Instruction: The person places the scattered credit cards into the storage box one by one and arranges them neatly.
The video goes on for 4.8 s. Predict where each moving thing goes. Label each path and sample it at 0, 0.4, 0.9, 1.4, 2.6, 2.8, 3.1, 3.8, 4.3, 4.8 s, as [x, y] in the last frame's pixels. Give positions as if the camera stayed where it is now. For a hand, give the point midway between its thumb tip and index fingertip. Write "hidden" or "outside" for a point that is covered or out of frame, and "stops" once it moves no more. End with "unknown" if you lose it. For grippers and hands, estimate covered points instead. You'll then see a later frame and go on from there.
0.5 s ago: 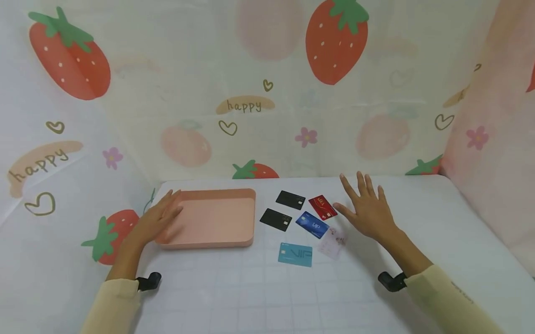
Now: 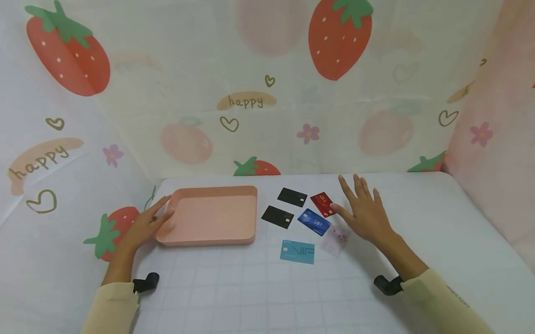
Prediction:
pale pink card: [335, 240] [335, 240] [335, 240] [335, 240] [332, 237] [332, 237] [333, 237] [335, 239] [336, 236] [327, 226]

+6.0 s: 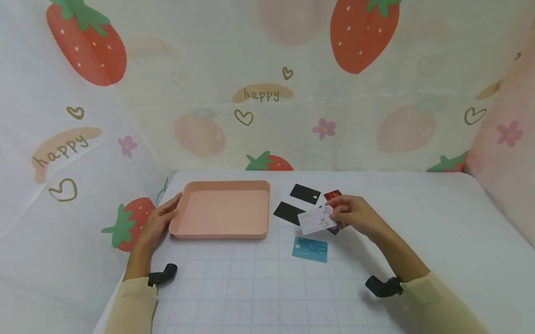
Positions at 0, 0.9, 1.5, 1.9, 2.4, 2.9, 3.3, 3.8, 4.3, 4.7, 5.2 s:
pale pink card: [318, 219] [286, 209] [264, 206] [251, 204] [241, 201] [237, 201] [229, 201] [227, 204] [226, 205] [224, 205] [220, 204]
right hand: [320, 206] [292, 200] [272, 197] [260, 195] [250, 193] [245, 194] [238, 194] [235, 197] [233, 197] [231, 198] [229, 197]

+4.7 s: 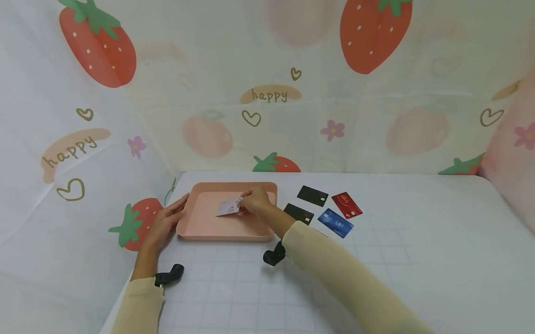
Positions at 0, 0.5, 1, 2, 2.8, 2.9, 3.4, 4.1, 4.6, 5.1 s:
pale pink card: [230, 207] [226, 205] [222, 203] [212, 202] stops
right hand: [238, 199] [235, 199] [231, 196] [220, 195] [209, 199] [210, 198] [215, 195] [222, 201] [238, 203] [258, 211]

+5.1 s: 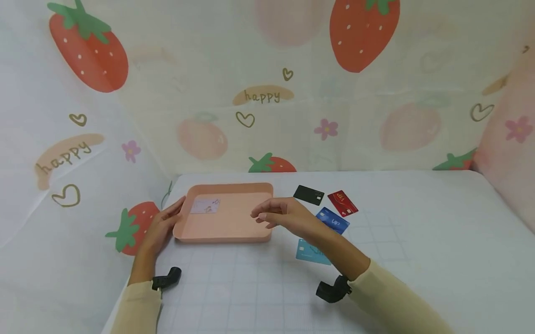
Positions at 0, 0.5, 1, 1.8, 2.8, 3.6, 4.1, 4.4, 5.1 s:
teal VIP card: [312, 252] [312, 252] [312, 252] [312, 252] [320, 252] [323, 252] [322, 250] [320, 254] [318, 261]
right hand: [253, 211] [281, 216] [299, 218] [308, 235] [313, 252] [313, 251] [313, 253] [310, 253] [306, 250]

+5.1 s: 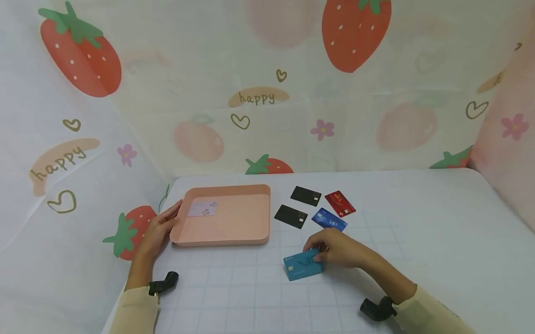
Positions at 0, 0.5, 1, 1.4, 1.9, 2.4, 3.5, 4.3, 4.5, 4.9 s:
teal VIP card: [303, 264] [298, 264] [293, 249] [292, 242] [288, 231] [278, 224] [256, 207] [244, 201] [240, 201] [235, 200]
right hand: [302, 251] [300, 249] [297, 239] [296, 231] [292, 221] [282, 214] [263, 200] [250, 195] [248, 193] [242, 193]

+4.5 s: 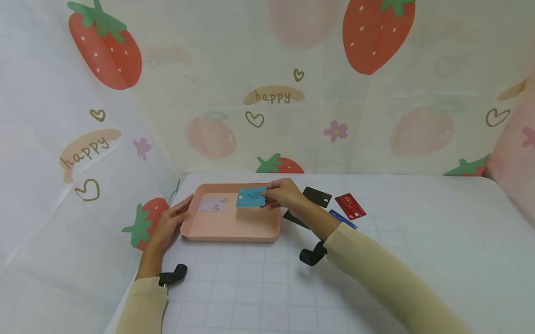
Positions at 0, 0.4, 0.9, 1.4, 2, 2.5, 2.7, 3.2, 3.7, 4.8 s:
teal VIP card: [252, 198] [246, 197] [244, 200] [241, 201] stops
right hand: [259, 190] [253, 190] [250, 193] stops

